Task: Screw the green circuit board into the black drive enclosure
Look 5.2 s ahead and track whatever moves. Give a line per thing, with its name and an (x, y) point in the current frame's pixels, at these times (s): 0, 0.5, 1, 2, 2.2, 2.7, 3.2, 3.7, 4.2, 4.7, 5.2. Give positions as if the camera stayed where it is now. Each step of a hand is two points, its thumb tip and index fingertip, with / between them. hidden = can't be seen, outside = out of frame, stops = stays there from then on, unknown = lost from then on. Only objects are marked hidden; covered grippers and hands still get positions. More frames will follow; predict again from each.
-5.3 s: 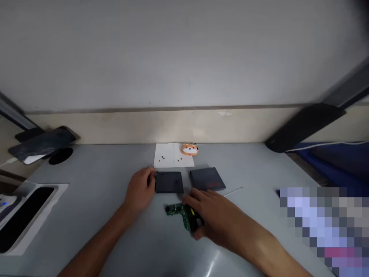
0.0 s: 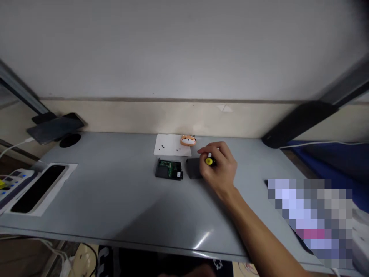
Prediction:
black and yellow screwdriver: (209, 160) (213, 151) (197, 154) (206, 158) (206, 159) (203, 160) (201, 161) (193, 156) (187, 153) (193, 154) (191, 149)
tiny black screw: (180, 148) (180, 148) (180, 148) (181, 160) (181, 161) (181, 163) (180, 165) hidden hidden hidden hidden
right hand: (207, 153)/(199, 153) (216, 147)/(210, 146) (191, 153)/(191, 153) (211, 146)/(205, 159) (211, 147)/(206, 159) (206, 147)/(202, 160) (200, 149)/(197, 162) (190, 149)/(194, 158) (182, 149)/(186, 155) (187, 151)/(192, 157) (184, 139)/(184, 146)

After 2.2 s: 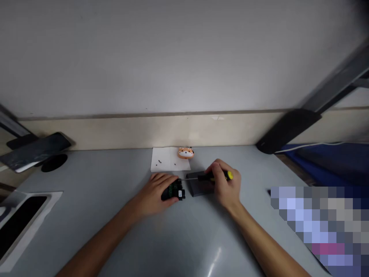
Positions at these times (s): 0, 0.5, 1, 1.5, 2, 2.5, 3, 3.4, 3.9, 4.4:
black and yellow screwdriver: (209, 176) (205, 177) (203, 178) (195, 174) (188, 171) (194, 171) (192, 167) (189, 165) (191, 165) (193, 164)
left hand: (177, 198)/(181, 180) (179, 198)/(181, 179) (178, 198)/(180, 180) (178, 198)/(179, 186) (178, 198)/(177, 190) stops
right hand: (212, 162)/(208, 176) (206, 163)/(204, 177) (201, 165)/(199, 179) (190, 167)/(196, 176) (182, 167)/(188, 174) (188, 168)/(193, 175) (183, 156)/(184, 164) (193, 150)/(180, 159) (194, 150)/(189, 158) (190, 151)/(188, 158)

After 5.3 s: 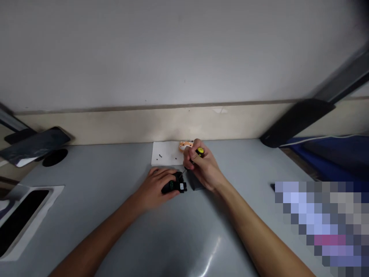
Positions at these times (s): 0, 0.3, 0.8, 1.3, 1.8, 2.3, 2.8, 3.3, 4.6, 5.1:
black and yellow screwdriver: (193, 158) (186, 160) (185, 155) (196, 148) (189, 152) (183, 156) (181, 158) (180, 159) (180, 159) (161, 161)
tiny black screw: (176, 158) (176, 158) (176, 158) (176, 158) (166, 167) (159, 172) (159, 174) (162, 174) (162, 174) hidden
left hand: (178, 191)/(178, 184) (177, 191)/(178, 184) (175, 192)/(179, 184) (173, 190)/(179, 181) (157, 170)/(159, 164) (159, 173)/(161, 171) (157, 171)/(161, 169) (159, 171)/(162, 174) stops
right hand: (189, 149)/(193, 155) (193, 145)/(186, 151) (180, 154)/(182, 154) (195, 143)/(197, 144) (192, 143)/(192, 147) (184, 148)/(185, 150) (179, 154)/(181, 153) (176, 155)/(180, 154) (175, 156)/(179, 155) (159, 167)/(160, 163)

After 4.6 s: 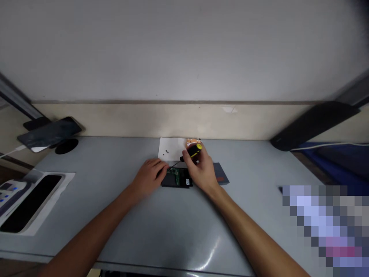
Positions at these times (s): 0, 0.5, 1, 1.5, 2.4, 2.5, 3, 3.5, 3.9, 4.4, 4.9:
black and yellow screwdriver: (188, 155) (171, 155) (179, 149) (178, 154) (180, 155) (179, 155) (180, 153) (180, 152) (181, 155) (181, 154) (179, 152)
right hand: (184, 152)/(187, 151) (168, 160)/(169, 157) (170, 147)/(171, 140) (187, 139)/(177, 146) (188, 141)/(174, 146) (186, 142)/(179, 150) (189, 138)/(182, 142) (190, 136)/(177, 136) (179, 142)/(180, 147) (182, 140)/(184, 142) (188, 137)/(177, 138)

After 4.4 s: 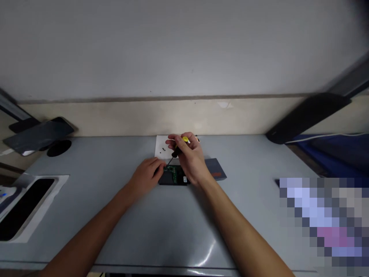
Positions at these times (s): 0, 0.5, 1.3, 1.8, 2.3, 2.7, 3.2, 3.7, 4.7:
right hand: (178, 136)/(180, 139) (184, 132)/(173, 134) (179, 137)/(179, 145) (181, 138)/(180, 143) (189, 133)/(184, 141) (183, 135)/(183, 140) (192, 133)/(180, 138) (187, 134)/(181, 145) (183, 135)/(172, 136)

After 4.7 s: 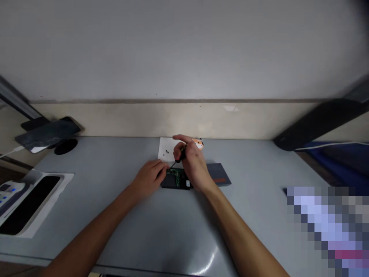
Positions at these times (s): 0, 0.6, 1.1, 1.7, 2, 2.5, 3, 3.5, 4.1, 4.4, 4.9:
dark gray enclosure cover: (214, 175) (214, 175) (214, 175) (211, 175) (211, 174) (197, 179) (180, 176) (181, 177) (177, 171) stops
black and yellow screwdriver: (181, 157) (182, 155) (182, 156) (219, 158) (222, 165) (216, 173) (199, 171) (218, 154) (192, 150) (190, 150) (200, 148)
left hand: (166, 168)/(170, 171) (166, 169)/(170, 171) (166, 168)/(170, 171) (170, 188)/(174, 165) (166, 190)/(173, 167) (169, 191)/(174, 167) (169, 194)/(173, 161) (169, 184)/(172, 171) (168, 174)/(168, 167) stops
right hand: (188, 139)/(176, 140) (194, 138)/(185, 147) (181, 143)/(184, 148) (209, 177)/(201, 155) (222, 184)/(209, 164) (207, 191)/(193, 170) (187, 190)/(175, 168) (227, 141)/(215, 144) (203, 145)/(196, 147) (201, 145)/(193, 147) (219, 140)/(206, 145)

